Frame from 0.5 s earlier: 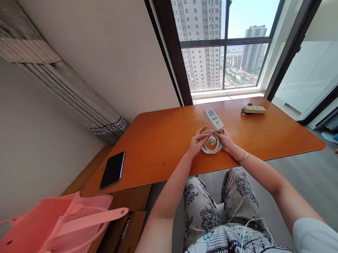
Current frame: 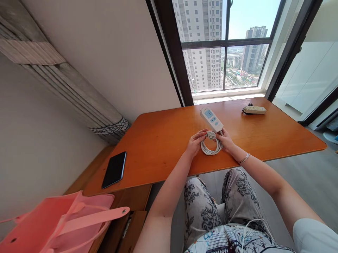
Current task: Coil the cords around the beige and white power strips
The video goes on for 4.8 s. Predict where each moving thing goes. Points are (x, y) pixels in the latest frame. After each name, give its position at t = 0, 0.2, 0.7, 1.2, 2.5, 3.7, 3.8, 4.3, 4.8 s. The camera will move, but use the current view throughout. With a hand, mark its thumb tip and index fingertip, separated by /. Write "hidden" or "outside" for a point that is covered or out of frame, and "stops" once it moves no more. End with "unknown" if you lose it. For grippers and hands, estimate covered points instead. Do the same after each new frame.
white power strip with white cord: (212, 119) (211, 120) (213, 119) (210, 121) (218, 119) (266, 116) (279, 117) (276, 118) (280, 118)
left hand: (206, 137)/(206, 134) (204, 136)/(204, 134) (204, 136)/(204, 137) (210, 140)/(204, 138) (200, 131)/(204, 132) (137, 130)/(136, 128) (130, 128)/(130, 127) (187, 131)/(186, 124) (198, 131)/(195, 125)
right hand: (212, 134)/(214, 128) (212, 135)/(214, 128) (212, 135)/(214, 129) (213, 134)/(215, 133) (215, 131)/(220, 129) (265, 120)/(267, 123) (273, 121)/(276, 124) (272, 124)/(275, 126) (273, 125)/(277, 126)

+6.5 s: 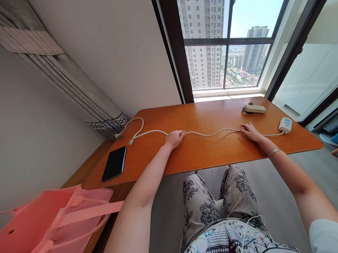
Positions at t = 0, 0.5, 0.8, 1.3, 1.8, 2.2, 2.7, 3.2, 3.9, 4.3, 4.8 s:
beige power strip with black cord: (255, 109) (255, 109) (255, 109) (256, 108) (256, 109) (250, 107) (250, 107) (217, 118) (215, 120) stops
left hand: (184, 133)/(184, 137) (174, 140)/(176, 138) (201, 134)/(202, 131) (207, 140)/(209, 141) (205, 138)/(207, 139) (205, 138)/(207, 139) (205, 138)/(207, 138) (209, 137)/(206, 130) (209, 134)/(207, 131) (207, 135)/(206, 133) (207, 136)/(208, 132)
right hand: (239, 129)/(238, 127) (236, 122)/(237, 119) (242, 117)/(244, 111) (247, 113)/(248, 104) (248, 111)/(248, 107) (246, 114)/(244, 108) (249, 112)/(253, 105) (221, 122)/(223, 116) (217, 129)/(218, 120) (213, 133)/(213, 130) (214, 133)/(215, 133)

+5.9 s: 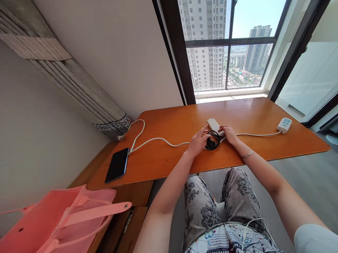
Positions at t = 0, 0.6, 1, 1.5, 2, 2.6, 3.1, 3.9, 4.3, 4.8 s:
white power strip with white cord: (284, 125) (284, 125) (284, 125) (284, 125) (284, 125) (284, 125) (283, 125) (255, 130) (246, 131) (237, 132)
beige power strip with black cord: (214, 126) (214, 127) (244, 107) (326, 125) (296, 131) (296, 132) (296, 132) (263, 137) (256, 136) (246, 141)
left hand: (205, 139)/(211, 137) (206, 138)/(207, 134) (176, 126)/(178, 127) (112, 134)/(117, 140) unknown
right hand: (221, 128)/(217, 132) (213, 134)/(218, 133) (241, 115)/(239, 118) (303, 128)/(301, 129) (287, 133)/(300, 131) (224, 150)/(218, 137) (219, 116)/(222, 120) (249, 12)/(232, 40) unknown

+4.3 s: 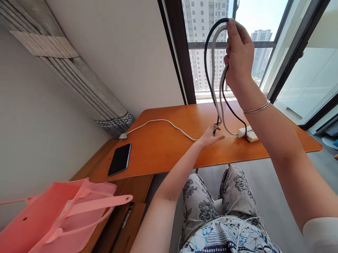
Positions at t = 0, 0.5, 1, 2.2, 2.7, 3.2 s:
white power strip with white cord: (244, 131) (236, 131) (223, 128) (205, 132) (210, 133) (217, 139)
beige power strip with black cord: (253, 136) (244, 140) (229, 138) (208, 144) (215, 143) (230, 152)
left hand: (224, 137)/(221, 123) (240, 132)/(238, 129) (217, 124)/(217, 128) (188, 117)/(187, 122) (198, 111)/(198, 118) unknown

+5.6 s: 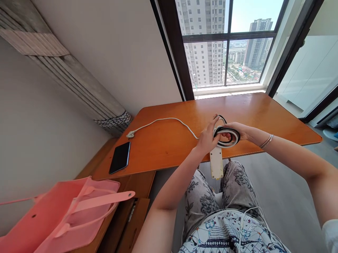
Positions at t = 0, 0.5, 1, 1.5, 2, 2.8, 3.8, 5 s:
beige power strip with black cord: (217, 162) (216, 161) (216, 160) (216, 160) (215, 160) (216, 160) (219, 158) (229, 153)
left hand: (220, 132)/(220, 118) (217, 127)/(218, 123) (216, 127)/(218, 121) (218, 128)/(218, 120) (217, 127)/(216, 116) (215, 123)/(216, 125) (211, 120)/(212, 118) (229, 136)/(225, 107)

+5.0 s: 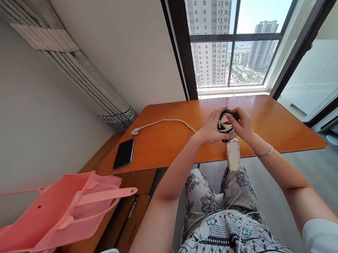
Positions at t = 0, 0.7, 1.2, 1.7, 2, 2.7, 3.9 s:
white power strip with white cord: (227, 133) (232, 132) (231, 130) (226, 130) (235, 144) (244, 141) (240, 134)
beige power strip with black cord: (233, 154) (239, 153) (240, 152) (232, 155) (233, 155) (241, 152) (242, 151)
left hand: (233, 137)/(230, 108) (234, 134)/(231, 118) (234, 130)/(226, 106) (229, 125)/(222, 107) (196, 115)/(197, 114) (162, 132)/(158, 124) (166, 117)/(166, 116)
right hand: (227, 115)/(230, 118) (224, 113)/(229, 116) (230, 103)/(233, 102) (231, 115)/(225, 111) (234, 107)/(229, 110) (243, 105)/(249, 109) (237, 98)/(237, 105)

